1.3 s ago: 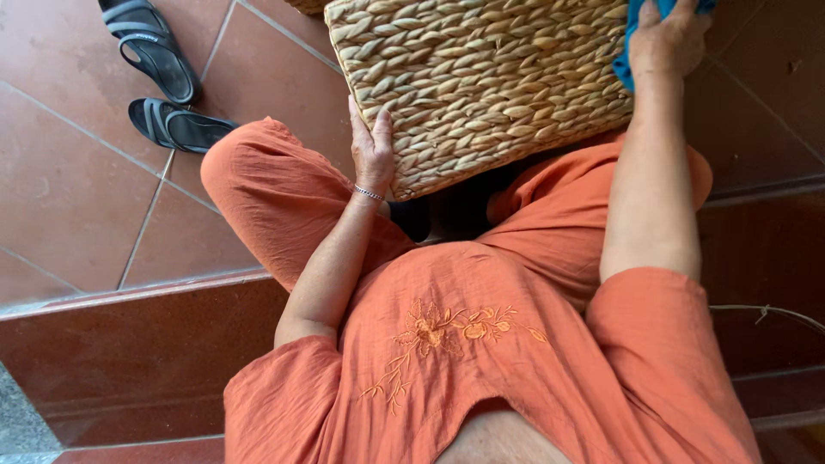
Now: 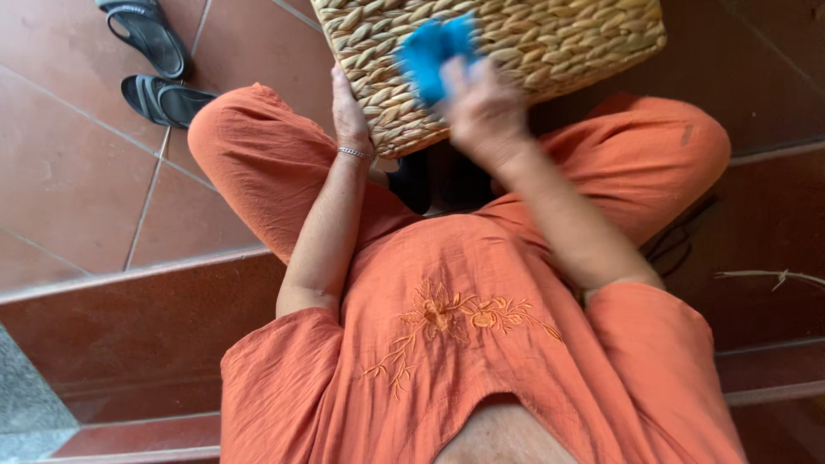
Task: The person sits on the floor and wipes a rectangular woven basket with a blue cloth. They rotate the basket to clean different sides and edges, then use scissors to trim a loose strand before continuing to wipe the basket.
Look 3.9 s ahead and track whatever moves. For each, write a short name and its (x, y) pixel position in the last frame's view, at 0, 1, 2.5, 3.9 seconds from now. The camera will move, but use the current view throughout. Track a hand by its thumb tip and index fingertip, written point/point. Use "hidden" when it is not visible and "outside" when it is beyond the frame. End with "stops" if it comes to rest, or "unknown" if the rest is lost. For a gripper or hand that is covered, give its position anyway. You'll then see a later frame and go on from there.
rectangular woven basket: (487, 45) (488, 32) (455, 12) outside
blue cloth: (434, 55) outside outside (580, 35)
left hand: (331, 60)/(354, 41) (384, 83)/(360, 56) (346, 72)/(343, 64) (95, 47)/(75, 5)
right hand: (456, 95)/(464, 68) outside (570, 26)/(593, 15) (573, 42)/(572, 7)

